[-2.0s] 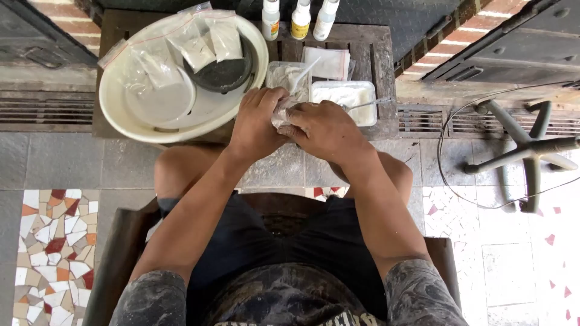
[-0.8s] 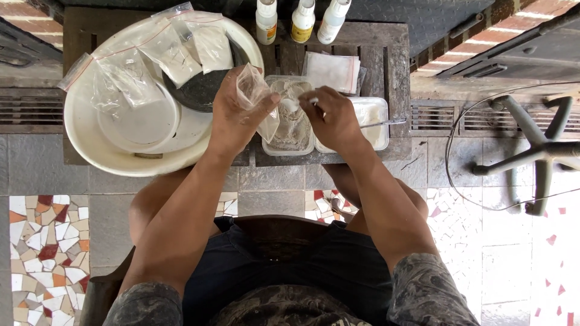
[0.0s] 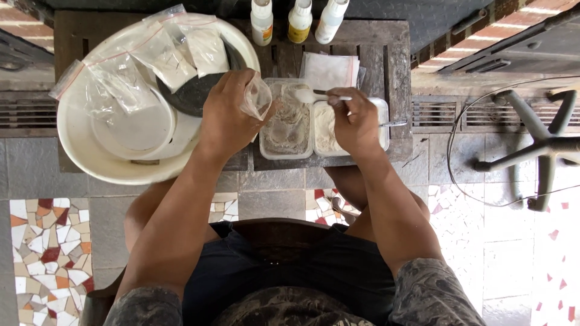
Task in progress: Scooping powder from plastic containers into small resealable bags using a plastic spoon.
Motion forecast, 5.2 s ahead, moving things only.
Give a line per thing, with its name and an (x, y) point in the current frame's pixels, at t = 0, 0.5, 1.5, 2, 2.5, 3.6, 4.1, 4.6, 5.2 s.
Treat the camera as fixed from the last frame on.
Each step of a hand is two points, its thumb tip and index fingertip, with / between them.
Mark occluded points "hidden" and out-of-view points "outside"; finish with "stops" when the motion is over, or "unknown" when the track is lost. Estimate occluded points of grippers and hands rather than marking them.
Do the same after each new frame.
small clear resealable bag: (256, 100) (261, 102) (270, 109) (278, 117) (260, 103) (262, 102) (273, 108) (278, 116) (244, 96)
white plastic spoon: (322, 97) (319, 105) (348, 95) (313, 110) (328, 92) (318, 99) (339, 95) (308, 119) (290, 119)
left hand: (275, 98)/(257, 75) (272, 109)/(261, 83) (275, 116)/(268, 93) (287, 127)/(280, 99) (273, 107)/(261, 88) (277, 107)/(265, 90) (283, 119)/(271, 93) (287, 124)/(275, 103) (265, 98)/(244, 88)
right hand: (332, 96)/(327, 97) (328, 99)/(326, 103) (377, 83)/(360, 92) (324, 108)/(316, 114) (352, 90)/(341, 89) (338, 92)/(328, 93) (369, 83)/(353, 88) (318, 117)/(308, 119) (296, 124)/(290, 119)

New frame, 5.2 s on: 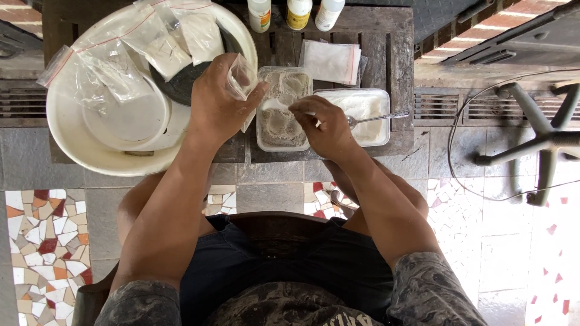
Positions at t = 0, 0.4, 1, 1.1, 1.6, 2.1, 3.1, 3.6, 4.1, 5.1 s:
small clear resealable bag: (242, 84) (242, 87) (237, 84) (237, 83) (237, 83) (244, 85) (254, 90) (255, 92) (258, 93) (275, 104)
white plastic spoon: (290, 109) (292, 115) (296, 121) (292, 125) (307, 111) (311, 99) (315, 94) (310, 95) (320, 89) (321, 97)
left hand: (264, 86)/(243, 76) (263, 88)/(243, 81) (261, 83)/(236, 56) (259, 83)/(237, 59) (263, 88)/(238, 62) (270, 93)/(248, 64) (276, 98)/(256, 79) (270, 96)/(252, 70) (272, 97)/(256, 75) (283, 118)/(269, 85)
right hand: (296, 114)/(290, 109) (301, 116)/(295, 116) (305, 118)/(297, 120) (301, 123)/(292, 127) (318, 107)/(310, 109) (325, 96)/(320, 95) (327, 92)/(325, 88) (322, 90)/(319, 94) (339, 82)/(332, 84) (346, 91)/(338, 95)

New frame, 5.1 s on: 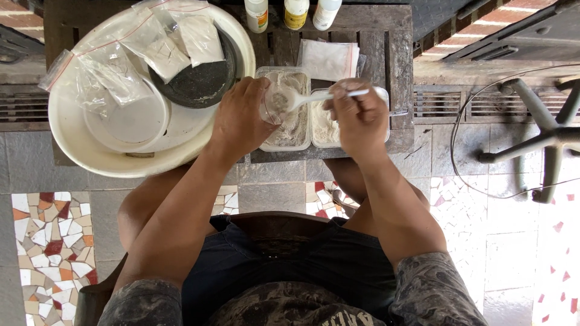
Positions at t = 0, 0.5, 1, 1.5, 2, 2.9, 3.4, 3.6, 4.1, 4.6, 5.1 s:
small clear resealable bag: (274, 104) (276, 107) (252, 92) (251, 95) (250, 92) (253, 94) (257, 96) (261, 98) (276, 108) (255, 92) (254, 91)
white plastic spoon: (319, 97) (297, 118) (317, 80) (311, 89) (313, 89) (313, 90) (325, 84) (345, 80) (305, 110) (321, 88) (300, 104)
left hand: (282, 118)/(268, 86) (286, 119)/(273, 88) (268, 102)/(251, 79) (271, 102)/(250, 77) (269, 97)/(253, 89) (271, 103)/(251, 80) (274, 103)/(257, 80) (276, 107)/(262, 83) (285, 120)/(275, 89) (268, 97)/(254, 79) (274, 96)/(254, 85)
right hand: (344, 90)/(335, 94) (304, 118)/(301, 119) (338, 87)/(330, 80) (318, 90)/(315, 87) (326, 91)/(322, 87) (324, 87)/(321, 87) (346, 77)/(336, 81) (371, 72)/(357, 76) (318, 110)/(310, 115) (337, 88)/(332, 85) (310, 104)/(303, 100)

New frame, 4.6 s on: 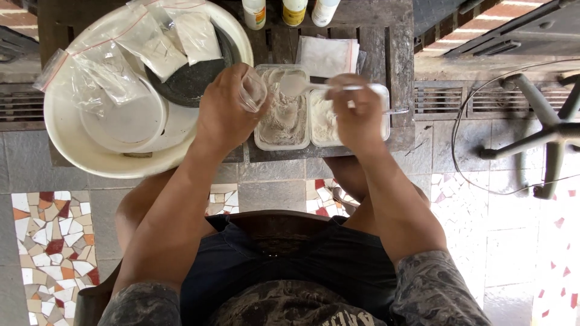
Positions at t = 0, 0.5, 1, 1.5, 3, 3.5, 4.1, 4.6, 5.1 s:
small clear resealable bag: (253, 91) (252, 89) (252, 90) (254, 91) (254, 93) (253, 90) (269, 98) (273, 107) (254, 91)
white plastic spoon: (320, 86) (299, 102) (307, 91) (315, 87) (304, 82) (304, 90) (338, 80) (291, 117) (306, 99)
left hand: (266, 95)/(252, 77) (272, 94)/(252, 83) (270, 95)/(252, 82) (269, 97)/(254, 79) (270, 100)/(254, 82) (266, 98)/(253, 79) (277, 108)/(264, 82) (285, 119)/(271, 87) (272, 98)/(252, 89)
right hand: (337, 85)/(332, 83) (309, 102)/(302, 98) (321, 93)/(316, 89) (333, 81)/(326, 84) (319, 86)/(313, 82) (319, 88)/(312, 88) (373, 72)/(359, 78) (300, 120)/(298, 125) (321, 95)/(313, 94)

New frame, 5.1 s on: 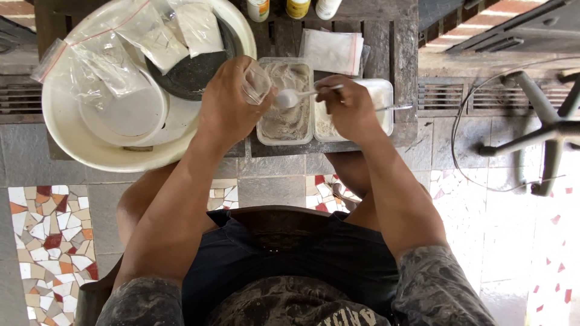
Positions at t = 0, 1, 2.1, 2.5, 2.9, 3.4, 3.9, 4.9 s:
small clear resealable bag: (256, 84) (259, 89) (261, 92) (263, 93) (269, 95) (280, 103) (270, 95) (284, 98)
white plastic spoon: (309, 93) (323, 74) (318, 84) (330, 75) (341, 77) (299, 115) (330, 84) hidden
left hand: (275, 91)/(255, 82) (275, 96)/(259, 76) (280, 98)/(261, 82) (280, 99)/(262, 84) (285, 103)/(265, 77) (287, 118)/(275, 86) (280, 102)/(268, 76) (293, 117)/(280, 74)
right hand: (324, 89)/(316, 88) (340, 78)/(335, 73) (331, 79)/(324, 80) (349, 72)/(341, 75) (368, 72)/(365, 72) (304, 113)/(296, 121) (347, 84)/(335, 82) (286, 107)/(288, 109)

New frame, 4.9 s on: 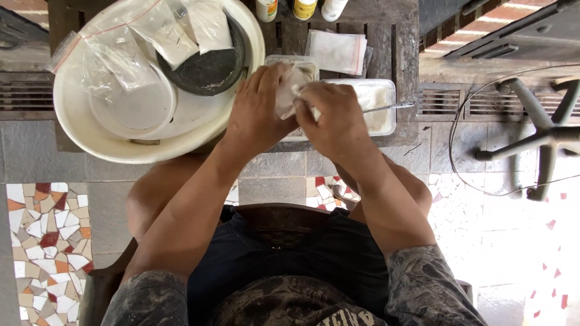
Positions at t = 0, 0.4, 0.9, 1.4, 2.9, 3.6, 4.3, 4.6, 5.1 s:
small clear resealable bag: (290, 93) (307, 82) (305, 76) (309, 73) (299, 79) (272, 52) (267, 50) (267, 49) (259, 46)
left hand: (298, 112)/(288, 69) (282, 76)/(303, 96) (263, 75)/(268, 84) (286, 91)/(287, 83) (261, 71)/(278, 65) (225, 50)/(246, 39) (218, 45)/(242, 35) (216, 42)/(243, 32) (218, 36)/(243, 23)
right hand: (293, 101)/(294, 104) (334, 88)/(329, 90) (341, 77)/(340, 84) (348, 65)/(346, 79) (327, 78)/(331, 72) (355, 73)/(360, 69) (363, 81)/(371, 77) (359, 88)/(363, 53) (386, 191)/(386, 215)

